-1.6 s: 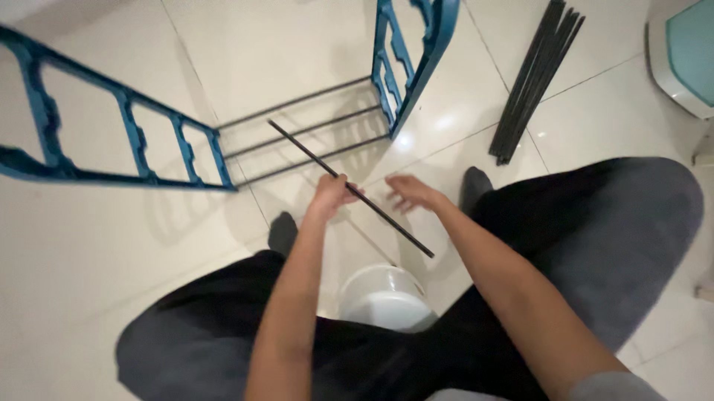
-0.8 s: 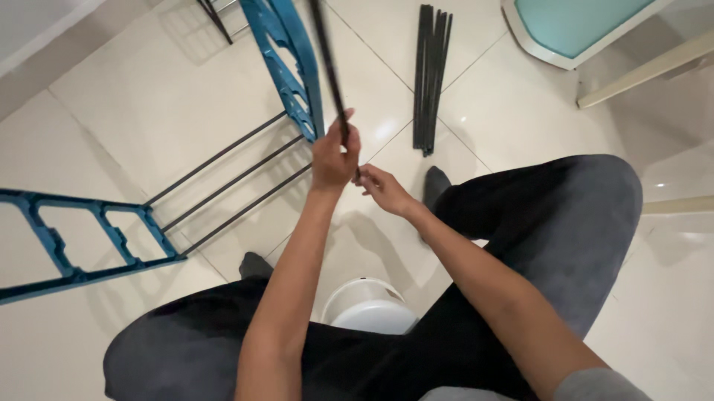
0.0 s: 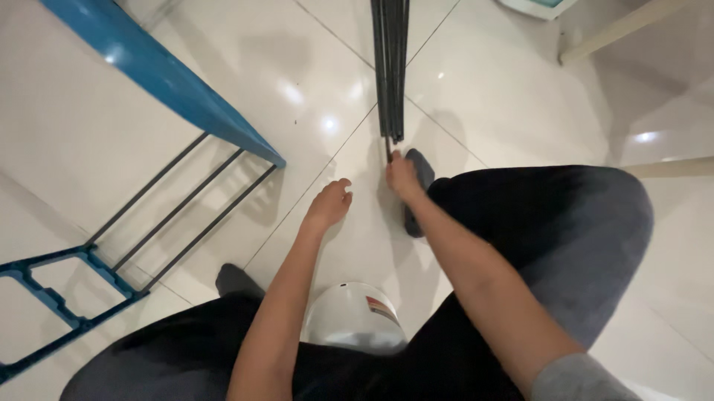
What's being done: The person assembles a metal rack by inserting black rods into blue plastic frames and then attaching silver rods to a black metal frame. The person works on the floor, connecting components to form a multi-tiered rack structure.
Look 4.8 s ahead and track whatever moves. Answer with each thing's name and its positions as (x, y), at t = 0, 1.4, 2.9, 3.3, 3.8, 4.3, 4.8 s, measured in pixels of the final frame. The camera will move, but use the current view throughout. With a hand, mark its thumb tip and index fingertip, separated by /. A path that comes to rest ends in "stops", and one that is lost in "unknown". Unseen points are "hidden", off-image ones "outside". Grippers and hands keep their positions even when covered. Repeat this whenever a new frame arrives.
blue plastic side frame: (39, 306) (39, 306) outside (49, 299) (39, 296) (45, 285) (101, 263)
blue plastic side frame: (178, 89) (178, 89) (217, 161) (239, 172) (208, 189) (196, 196) (252, 197)
black rod: (212, 227) (212, 227) (234, 313) (261, 314) (258, 287) (245, 293) (256, 255)
black rod: (178, 209) (178, 209) (199, 323) (237, 336) (228, 318) (212, 332) (227, 287)
black rod: (148, 188) (148, 188) (184, 314) (231, 338) (219, 324) (206, 340) (218, 292)
left hand: (349, 195)/(348, 185) (306, 206)/(304, 196) outside (42, 344)/(13, 335) (33, 333)/(4, 323) (42, 314)/(16, 309) (133, 309)/(126, 308)
right hand: (388, 162)/(393, 155) (352, 124)/(353, 102) (234, 184)/(241, 174) (244, 178)/(251, 153) (249, 234)/(237, 212) (271, 292)/(272, 284) (266, 259)/(268, 251)

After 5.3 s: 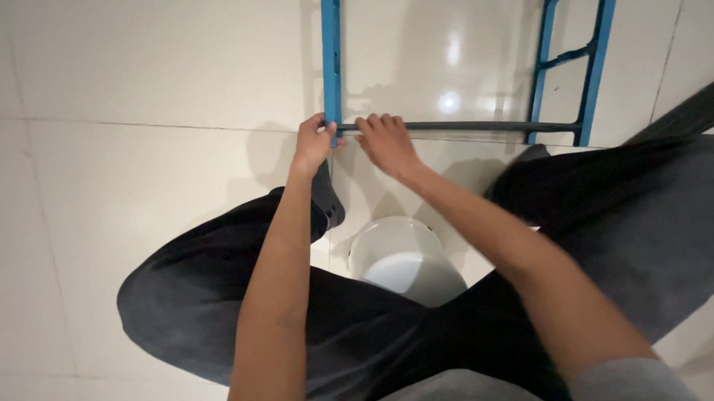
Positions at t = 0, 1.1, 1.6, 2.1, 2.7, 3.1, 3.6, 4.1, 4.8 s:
blue plastic side frame: (331, 39) (325, 44) (316, 45) (313, 40) (309, 18) (314, 12) stops
blue plastic side frame: (572, 50) (572, 50) (572, 50) (565, 46) (550, 23) (531, 16) (529, 17) outside outside
black rod: (457, 127) (453, 121) (449, 118) (443, 113) (432, 117) (429, 121) (395, 124) (371, 140) (374, 141)
black rod: (446, 127) (446, 127) (446, 127) (435, 125) (435, 135) (465, 155) (465, 155) (465, 155) (406, 179)
black rod: (437, 126) (437, 126) (437, 126) (428, 130) (425, 134) (432, 151) stops
left hand: (333, 121)/(336, 118) (322, 112)/(326, 108) (317, 112)/(322, 105) (306, 109)/(311, 103) (306, 117)/(297, 106) (349, 103)/(330, 78) (450, 135)/(457, 112) (485, 141)/(495, 130) (492, 135)/(492, 137)
right hand: (360, 139)/(360, 124) (344, 121)/(354, 120) (340, 120)/(348, 118) (342, 115)/(352, 113) (476, 113)/(471, 102) (555, 102)/(582, 83) (522, 129)/(535, 111) (503, 142)/(510, 130) (502, 146)/(512, 131)

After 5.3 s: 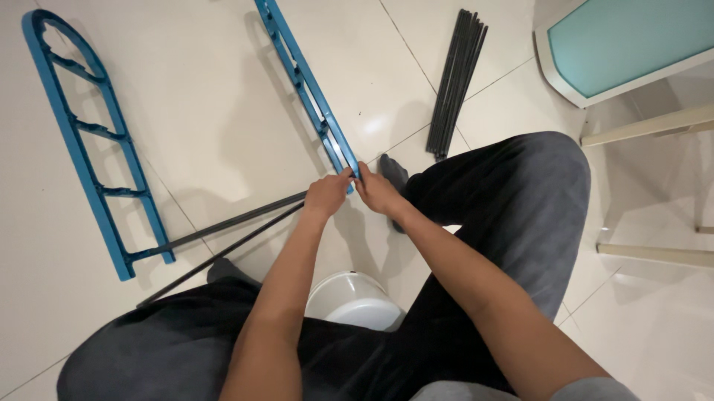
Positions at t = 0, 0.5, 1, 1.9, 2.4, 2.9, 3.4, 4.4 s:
blue plastic side frame: (299, 78) (296, 81) (317, 75) (305, 74) stops
black rod: (245, 216) (247, 219) (248, 220) (281, 169) (227, 145) (259, 104) (404, 65) (453, 79)
left hand: (349, 180)/(349, 174) (346, 181)/(348, 179) (319, 197)/(321, 201) (272, 53)/(267, 18) (95, 68)/(69, 43) (217, 67)/(215, 52) (394, 148)/(394, 133) (373, 135)/(377, 126)
right hand: (355, 182)/(358, 167) (355, 186)/(354, 167) (373, 173)/(376, 157) (349, 166)/(356, 151) (327, 203)/(322, 214) (342, 188)/(341, 184) (406, 153)/(397, 145) (443, 127)/(448, 119)

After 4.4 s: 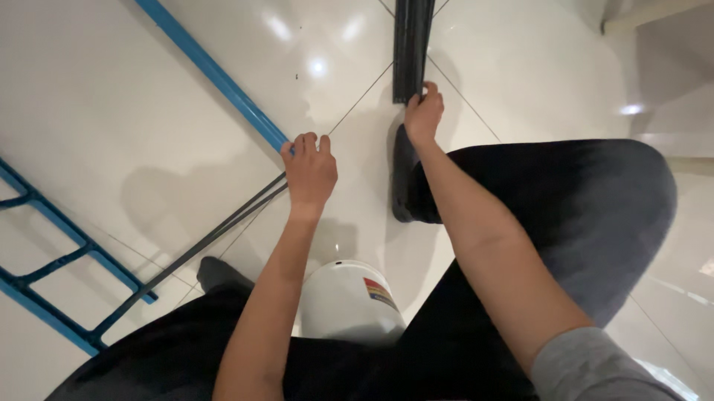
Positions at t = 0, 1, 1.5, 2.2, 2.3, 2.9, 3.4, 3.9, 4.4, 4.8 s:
blue plastic side frame: (22, 234) (22, 234) (22, 234) (16, 196) (27, 185) (56, 186) (74, 183) (67, 188) (72, 191) (63, 190)
blue plastic side frame: (212, 69) (212, 69) (212, 69) (240, 84) (246, 91) (214, 155) stops
black rod: (212, 239) (212, 239) (246, 221) (244, 215) (245, 214) (266, 215) (283, 212) (281, 216) (288, 225) (281, 216)
black rod: (221, 228) (221, 228) (221, 228) (238, 235) (237, 233) (253, 239) stops
left hand: (322, 153)/(324, 140) (310, 163)/(292, 141) (290, 235)/(281, 222) (262, 240)/(256, 225) (245, 247)/(239, 236) (149, 315)/(111, 327) (160, 310)/(148, 317) (154, 318)/(144, 325) (155, 319)/(159, 321) (152, 317)/(161, 317)
right hand: (418, 98)/(424, 84) (378, 121)/(382, 109) (347, 198)/(342, 171) (336, 217)/(326, 194) (337, 217)/(327, 198) (293, 242)/(295, 227) (295, 254)/(293, 239) (291, 248)/(290, 245) (285, 258)/(290, 251) (286, 245)/(283, 238)

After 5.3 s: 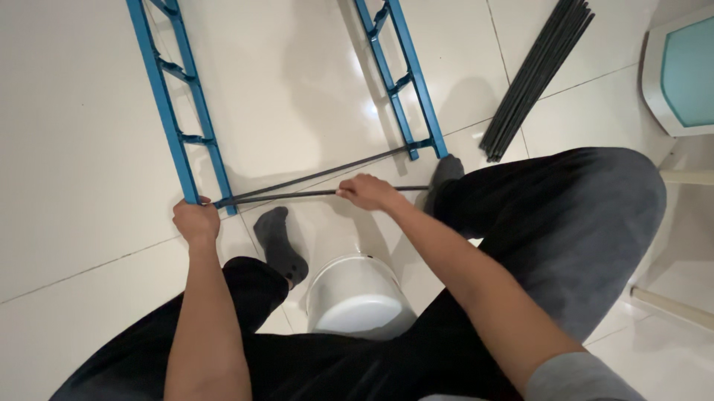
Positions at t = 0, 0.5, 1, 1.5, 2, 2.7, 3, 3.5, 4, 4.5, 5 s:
blue plastic side frame: (176, 78) (177, 77) (181, 78) (190, 100) (197, 107) (194, 111) (193, 108) (193, 78) (255, 61) (262, 58) (237, 67)
blue plastic side frame: (393, 47) (393, 47) (393, 47) (393, 47) (393, 47) (393, 47) (393, 47) (396, 87) (435, 46) (464, 47) (451, 68)
black rod: (321, 193) (321, 194) (321, 184) (324, 191) (323, 199) (320, 191) (325, 188) (336, 189) (368, 197) (390, 193) (363, 201)
black rod: (319, 174) (319, 174) (319, 174) (319, 174) (319, 174) (319, 174) (319, 174) (325, 173) (358, 165) (373, 164) (353, 176)
left hand: (204, 208)/(208, 204) (205, 205)/(208, 203) (208, 203)/(208, 201) (203, 200)/(206, 197) (202, 198)/(206, 193) (202, 197)/(206, 195) (204, 198)/(208, 195) (220, 195)/(216, 189) (255, 175)/(252, 174) (269, 177)/(261, 174) (241, 187)/(236, 188)
right hand: (338, 193)/(347, 197) (331, 190)/(343, 199) (293, 196)/(295, 184) (260, 200)/(264, 195) (254, 193)/(272, 203) (263, 192)/(276, 198) (269, 191)/(283, 195) (362, 190)/(365, 187) (392, 204)/(392, 200) (399, 200)/(406, 194) (381, 204)/(383, 205)

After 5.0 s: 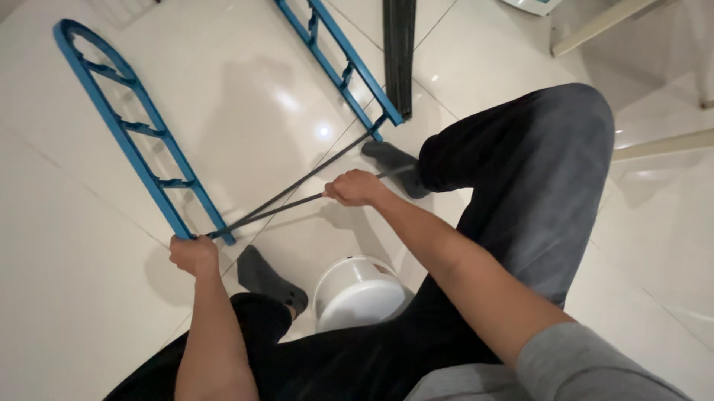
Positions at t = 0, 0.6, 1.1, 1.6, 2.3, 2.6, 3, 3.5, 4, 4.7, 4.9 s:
blue plastic side frame: (139, 131) (83, 164) (70, 173) stops
blue plastic side frame: (328, 42) (307, 54) (288, 70) (288, 70) (288, 70) (288, 70) (288, 70) (288, 70) (288, 70) (273, 79) (258, 81)
black rod: (312, 198) (275, 107) (350, 76) (375, 55) (383, 62) hidden hidden hidden hidden hidden hidden
black rod: (301, 180) (273, 190) (253, 192) (253, 192) (253, 192) (253, 192) (253, 192) (253, 192) (253, 192) (253, 192) (234, 205)
left hand: (198, 238)/(193, 241) (173, 255)/(165, 260) (161, 202)/(116, 197) (269, 155)/(262, 141) (273, 190)/(265, 175) (274, 195)/(265, 181) (265, 212)/(257, 201) (228, 258)/(224, 258) (233, 226)/(229, 214) (278, 175)/(270, 155) (291, 173)/(288, 156)
right hand: (329, 194)/(334, 194) (316, 154)/(314, 143) (355, 105)/(354, 80) (380, 121)/(385, 107) (385, 46)/(389, 41) (375, 90)/(381, 73) (369, 152)/(373, 146) (327, 193)/(329, 182) (335, 162)/(346, 143) (315, 151)/(321, 157) (308, 156)/(317, 155)

